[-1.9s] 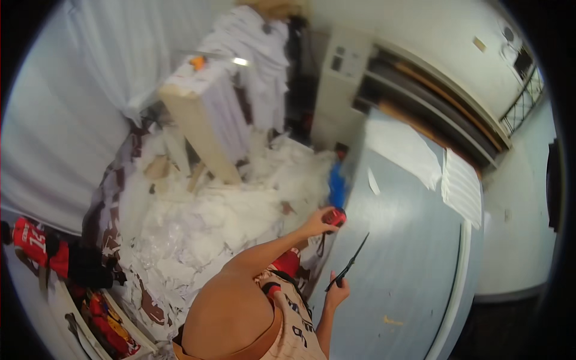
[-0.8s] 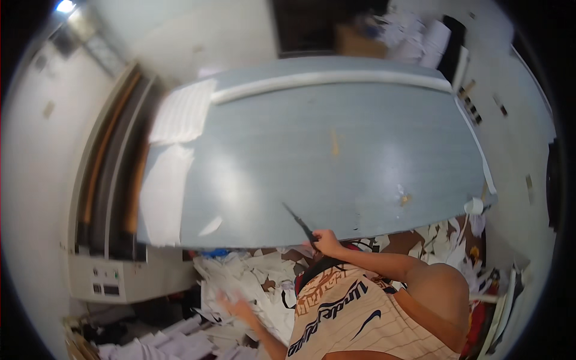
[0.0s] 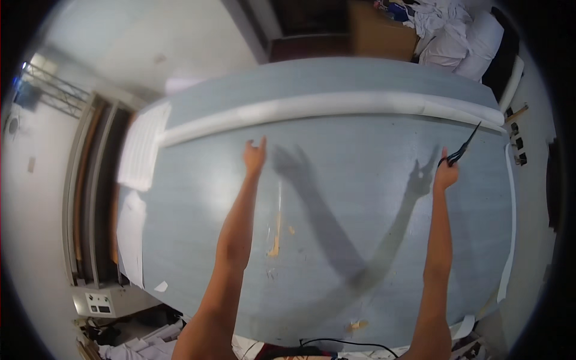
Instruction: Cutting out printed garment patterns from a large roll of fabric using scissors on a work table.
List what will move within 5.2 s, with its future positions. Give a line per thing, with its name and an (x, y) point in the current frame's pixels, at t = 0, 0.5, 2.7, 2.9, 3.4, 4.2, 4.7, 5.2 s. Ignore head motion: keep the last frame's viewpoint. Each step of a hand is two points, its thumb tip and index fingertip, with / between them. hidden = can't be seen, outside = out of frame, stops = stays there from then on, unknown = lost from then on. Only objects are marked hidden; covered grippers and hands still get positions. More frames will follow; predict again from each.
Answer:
large black scissors: (461, 150) (453, 112) (443, 160) (445, 141) (437, 130) (430, 81) (456, 86) (454, 107)
white roll printed with maroon garment patterns: (333, 103) (359, 96) (323, 113) (324, 110) (336, 109) (368, 99) (329, 126) (319, 130)
left hand: (266, 141)/(250, 138) (247, 117)/(252, 119) (230, 169)/(233, 175) (239, 152)/(243, 157) (251, 142)/(245, 145) (290, 128)/(267, 113) (264, 146)/(253, 142) (225, 145)/(229, 155)
right hand: (443, 149)/(446, 162) (434, 104)/(434, 117) (433, 154)/(432, 157) (430, 138)/(430, 142) (426, 126)/(426, 132) (422, 98)/(427, 100) (437, 116)/(442, 117) (428, 129)/(431, 135)

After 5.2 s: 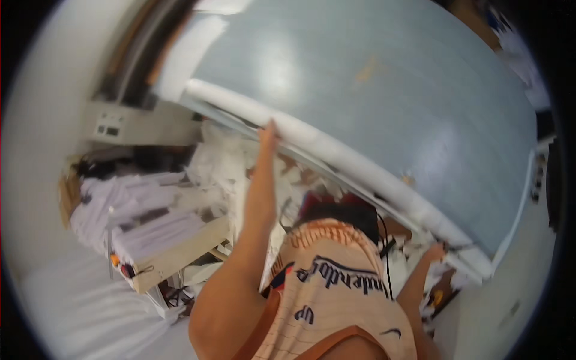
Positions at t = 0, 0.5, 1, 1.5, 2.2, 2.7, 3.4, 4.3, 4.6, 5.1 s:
large black scissors: (457, 247) (437, 244) (428, 244) (423, 249) (450, 245) (455, 176) (470, 129) (448, 126) (432, 108) (434, 43)
white roll printed with maroon garment patterns: (347, 166) (356, 174) (353, 152) (359, 152) (380, 159) (383, 156) (383, 121) (387, 86) (382, 83) (373, 72)
left hand: (258, 118)/(257, 124) (266, 106)/(275, 113) (272, 96)/(263, 102) (256, 134)/(239, 126) (281, 150)/(265, 134) (287, 159)/(277, 141) (289, 159)/(277, 138) (294, 157)/(278, 138) stops
right hand: (426, 236)/(424, 241) (425, 237)/(424, 246) (419, 238)/(416, 251) (416, 240)/(418, 254) (441, 239)/(439, 250) (439, 178)/(454, 187) (455, 133)/(463, 139) (434, 128)/(438, 137) (422, 114)/(428, 120) (433, 52)/(447, 54)

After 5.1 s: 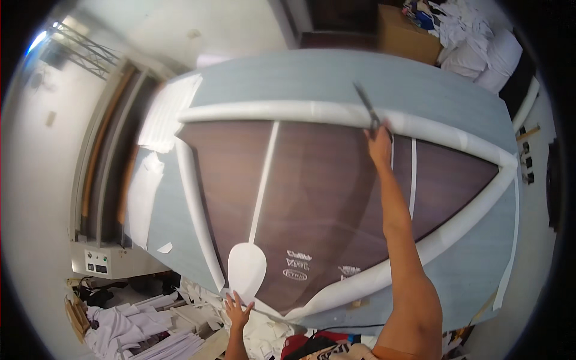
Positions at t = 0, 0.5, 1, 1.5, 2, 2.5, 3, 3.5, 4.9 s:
large black scissors: (372, 113) (369, 172) (395, 257) (324, 276) (280, 295) (149, 312) (179, 275) (395, 206) (501, 309)
red and black tape measure: hidden hidden outside outside outside outside (191, 293) (306, 265) (471, 270)
white roll printed with maroon garment patterns: (320, 180) (330, 168) (319, 179) (319, 179) (319, 179) (319, 179) (319, 179) (319, 179) (426, 207)
left hand: (259, 302)/(239, 289) (263, 305)/(240, 292) (242, 293)/(226, 285) outside outside outside (175, 313)/(172, 303) (299, 279)/(299, 263) (472, 288)/(480, 271)
right hand: (374, 126)/(392, 118) (363, 185)/(375, 188) (384, 263)/(397, 251) (320, 291)/(331, 280) (274, 301)/(287, 291) (161, 326)/(161, 318) (190, 293)/(198, 286) (375, 215)/(389, 218) (488, 309)/(490, 311)

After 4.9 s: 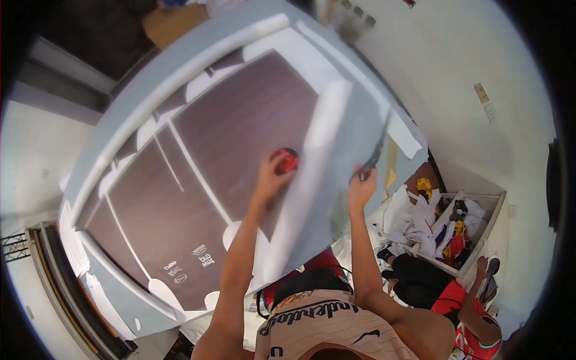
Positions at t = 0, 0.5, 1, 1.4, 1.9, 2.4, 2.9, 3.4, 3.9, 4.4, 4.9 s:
large black scissors: (376, 153) (346, 114) (378, 139) (400, 173) (423, 228) (425, 231) (369, 248) (270, 303) (208, 335) (163, 336) (164, 344)
red and black tape measure: (284, 161) (362, 222) (281, 169) (360, 188) (381, 165) (391, 162) (391, 162) (391, 162) (391, 162) (391, 162) hidden
white roll printed with maroon garment patterns: (198, 162) (215, 160) (207, 170) (223, 178) (231, 178) (213, 175) (213, 175) (213, 175) (139, 274) (128, 274) (121, 301)
left hand: (292, 174)/(285, 155) (361, 231)/(368, 214) (289, 182)/(289, 162) (361, 201)/(365, 182) (386, 177)/(387, 161) (388, 199)/(390, 171) (320, 258)/(310, 256) (201, 312)/(196, 313) (159, 330)/(155, 328) (143, 331)/(143, 331) (145, 333)/(143, 330)
right hand: (354, 168)/(360, 167) (335, 132)/(341, 137) (368, 155)/(375, 161) (385, 193)/(389, 190) (412, 232)/(412, 230) (415, 239)/(415, 237) (370, 263)/(377, 266) (283, 314)/(294, 313) (217, 344)/(223, 345) (170, 344)/(174, 345) (168, 351)/(169, 350)

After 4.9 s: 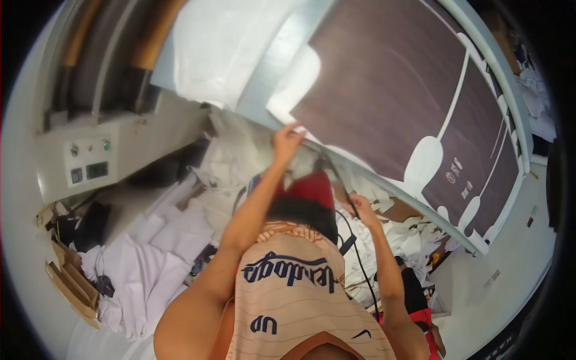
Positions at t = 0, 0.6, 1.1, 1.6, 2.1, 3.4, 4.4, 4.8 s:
large black scissors: (343, 187) (339, 167) (334, 163) (322, 153) (311, 154) (269, 132) (285, 109) (305, 101)
white roll printed with maroon garment patterns: (432, 112) (425, 110) (420, 107) (418, 103) (425, 106) (404, 121) (418, 90) (421, 91)
left hand: (300, 131)/(297, 123) (302, 135)/(301, 134) (300, 135)/(299, 133) (299, 136)/(298, 134) (280, 107)/(262, 104) (277, 111)/(276, 116) (286, 77)/(281, 83) (292, 83)/(288, 89)
right hand: (340, 204)/(347, 206) (342, 187)/(354, 189) (342, 184)/(349, 186) (324, 170)/(339, 173) (306, 164)/(317, 173) (251, 137)/(251, 147) (268, 117)/(268, 131) (293, 113)/(295, 126)

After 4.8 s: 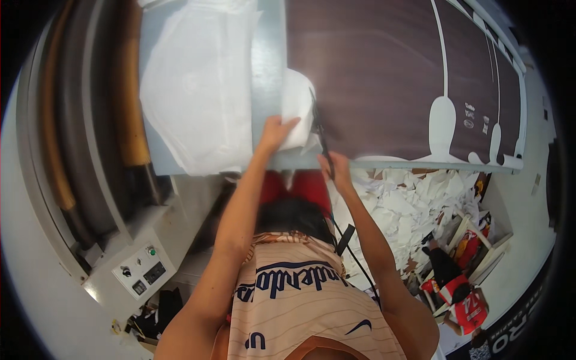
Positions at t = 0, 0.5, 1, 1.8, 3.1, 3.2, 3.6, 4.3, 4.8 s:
large black scissors: (321, 137) (330, 108) (327, 89) (295, 110) (288, 61) (285, 54) (286, 51) (282, 18) outside
white roll printed with maroon garment patterns: (423, 72) (415, 48) (409, 37) (411, 46) (411, 36) (409, 31) (412, 14) (411, 10) outside
left hand: (297, 120)/(296, 125) (293, 118)/(294, 121) (294, 118)/(292, 122) (282, 64)/(279, 67) (278, 63)/(278, 67) stops
right hand: (316, 156)/(323, 165) (337, 131)/(350, 135) (340, 109)/(355, 109) (286, 120)/(292, 133) (275, 70)/(284, 85) (274, 61)/(281, 76) (274, 57)/(280, 68) (269, 21)/(281, 37) outside/(278, 4)

